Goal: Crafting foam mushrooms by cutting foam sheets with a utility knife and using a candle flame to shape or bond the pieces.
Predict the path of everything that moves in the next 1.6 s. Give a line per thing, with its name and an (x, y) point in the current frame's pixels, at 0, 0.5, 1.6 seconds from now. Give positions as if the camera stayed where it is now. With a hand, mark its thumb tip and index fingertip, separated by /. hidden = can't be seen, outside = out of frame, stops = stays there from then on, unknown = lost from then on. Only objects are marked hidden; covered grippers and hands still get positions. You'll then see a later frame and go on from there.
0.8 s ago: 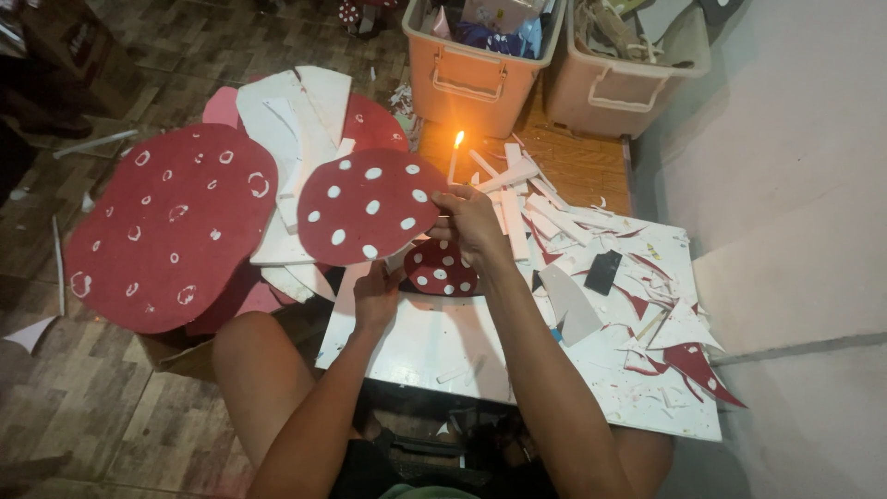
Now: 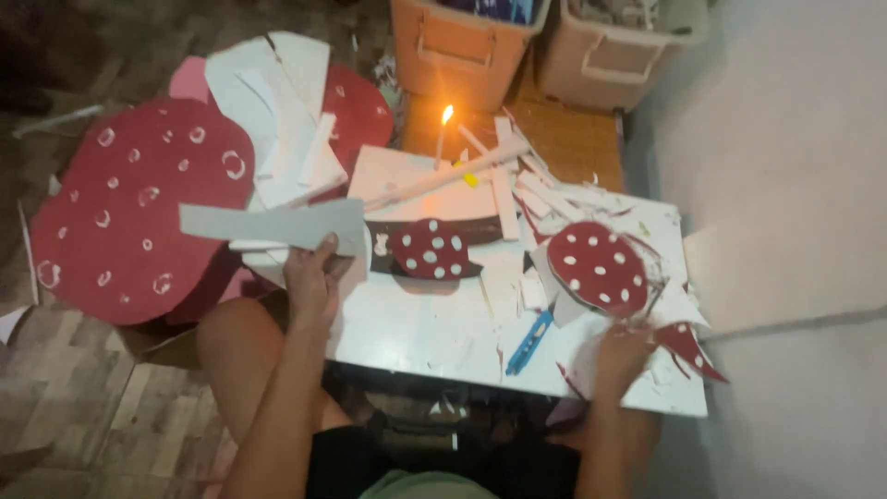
long grey-white foam mushroom stem: (277, 226) (299, 247) (313, 239)
blue utility knife: (529, 342) (563, 341) (416, 238)
left hand: (334, 235)/(317, 226) (345, 243)/(339, 233) (371, 234)/(346, 228)
right hand: (601, 315)/(620, 323) (554, 349)/(566, 353) (412, 255)/(418, 256)

